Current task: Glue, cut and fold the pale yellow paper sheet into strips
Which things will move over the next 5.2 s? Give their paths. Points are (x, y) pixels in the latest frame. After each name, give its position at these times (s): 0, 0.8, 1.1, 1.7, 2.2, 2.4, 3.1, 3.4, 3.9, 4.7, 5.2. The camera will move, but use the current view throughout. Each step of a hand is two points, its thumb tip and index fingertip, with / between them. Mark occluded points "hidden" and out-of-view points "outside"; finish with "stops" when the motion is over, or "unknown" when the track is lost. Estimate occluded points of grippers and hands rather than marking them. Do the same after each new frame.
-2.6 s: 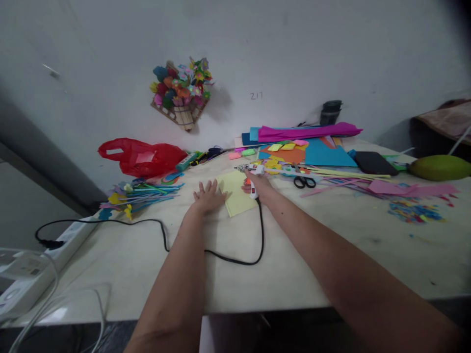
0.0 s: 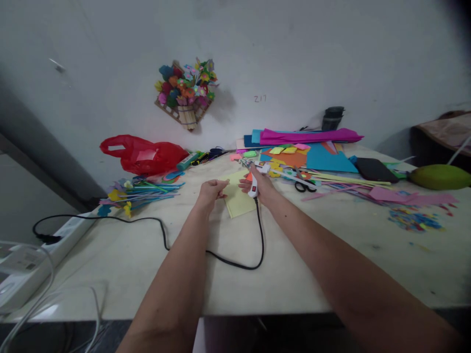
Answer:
white corded hot glue gun: (256, 175) (252, 171) (211, 164) (197, 176) stops
left hand: (231, 180)/(225, 186) (253, 186)/(248, 189) (217, 176)/(215, 184) (203, 181)/(199, 186) (201, 181)/(199, 184) (202, 181)/(199, 183) (239, 182)/(233, 182) (239, 182)/(235, 181) (233, 181)/(235, 177) (234, 173)/(233, 172) (222, 179)/(221, 177)
right hand: (252, 163)/(246, 175) (254, 161)/(243, 167) (236, 180)/(236, 180) (234, 193)/(236, 191) (236, 198)/(240, 197) (236, 198)/(240, 196) (241, 185)/(242, 187) (242, 183)/(242, 185) (240, 182)/(237, 182) (256, 169)/(255, 174) (254, 179)/(254, 181)

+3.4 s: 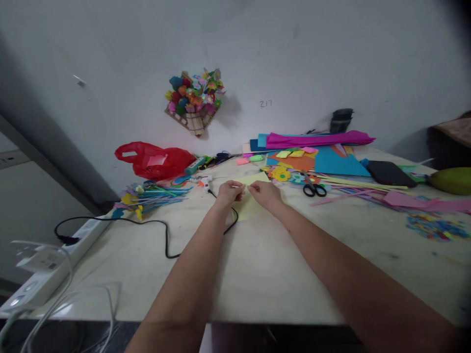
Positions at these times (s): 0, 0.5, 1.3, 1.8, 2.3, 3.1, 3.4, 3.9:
pale yellow paper sheet: (249, 198) (249, 198) (249, 198) (248, 196) (249, 191) (230, 159) (236, 161) (241, 159)
left hand: (246, 186)/(242, 186) (240, 186)/(243, 181) (242, 178)/(240, 177) (229, 184)/(228, 182) (233, 185)/(227, 186) (217, 173)/(215, 176) (223, 174)/(221, 177) (238, 176)/(234, 182)
right hand: (249, 187)/(249, 189) (247, 186)/(244, 186) (263, 173)/(262, 178) (261, 183)/(261, 185) (263, 183)/(262, 184) (252, 173)/(248, 193) (239, 187)/(242, 194) (246, 186)/(249, 190)

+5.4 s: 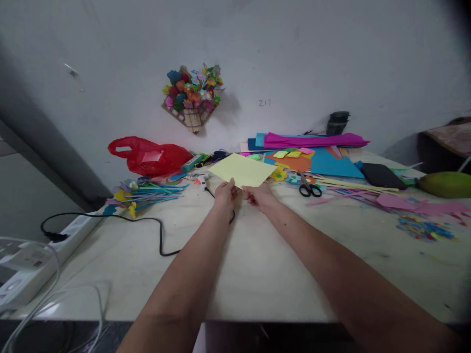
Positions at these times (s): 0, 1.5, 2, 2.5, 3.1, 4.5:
pale yellow paper sheet: (242, 170) (233, 163) (233, 163) (232, 166) (231, 167) (235, 155)
left hand: (236, 177)/(231, 184) (210, 173)/(211, 177) (207, 174)/(209, 178) (200, 177)/(203, 178) (198, 178)/(200, 177) (228, 173)/(224, 178)

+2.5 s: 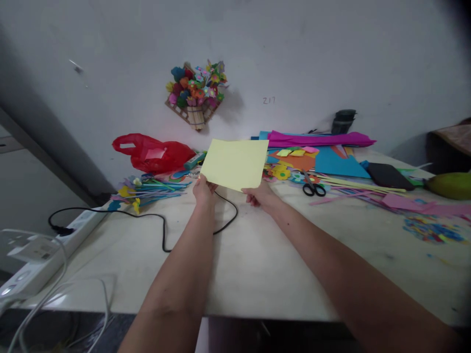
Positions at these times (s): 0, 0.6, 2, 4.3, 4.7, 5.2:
pale yellow paper sheet: (235, 164) (233, 165) (238, 153) (261, 170) (252, 170) (249, 167)
left hand: (203, 174)/(206, 176) (201, 175)/(203, 175) (231, 170)/(227, 176) (240, 177)/(241, 177) (236, 176)/(236, 177) (232, 176)/(233, 175)
right hand: (243, 191)/(244, 189) (242, 191)/(244, 191) (242, 185)/(246, 190) (285, 171)/(283, 173) (305, 181)/(307, 177) (305, 184)/(308, 179)

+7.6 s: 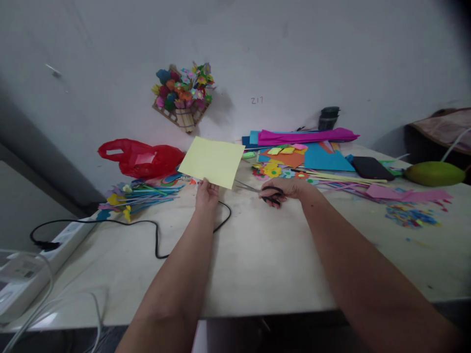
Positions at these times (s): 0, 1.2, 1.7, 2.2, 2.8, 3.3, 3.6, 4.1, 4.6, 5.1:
black-handled scissors: (263, 193) (250, 196) (249, 196) stops
right hand: (259, 196)/(267, 201) (246, 195)/(248, 201) (244, 196)/(247, 201) (244, 196)/(247, 201) (244, 195)/(247, 201) (243, 196)/(246, 201) (242, 196)/(247, 201) (242, 196)/(246, 202) (241, 196)/(246, 201) (242, 198)/(251, 202)

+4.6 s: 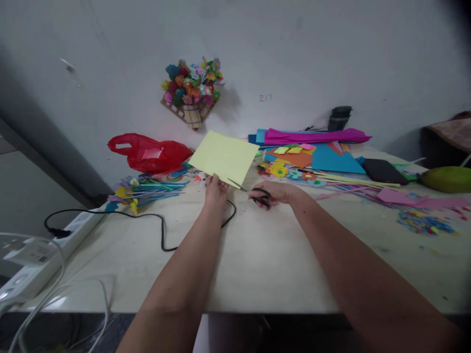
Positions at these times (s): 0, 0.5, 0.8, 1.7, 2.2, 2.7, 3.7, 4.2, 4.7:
right hand: (247, 194)/(251, 199) (248, 196)/(256, 201) (249, 196)/(257, 200) (249, 195)/(257, 199) (248, 195)/(257, 200) (249, 195)/(257, 199) stops

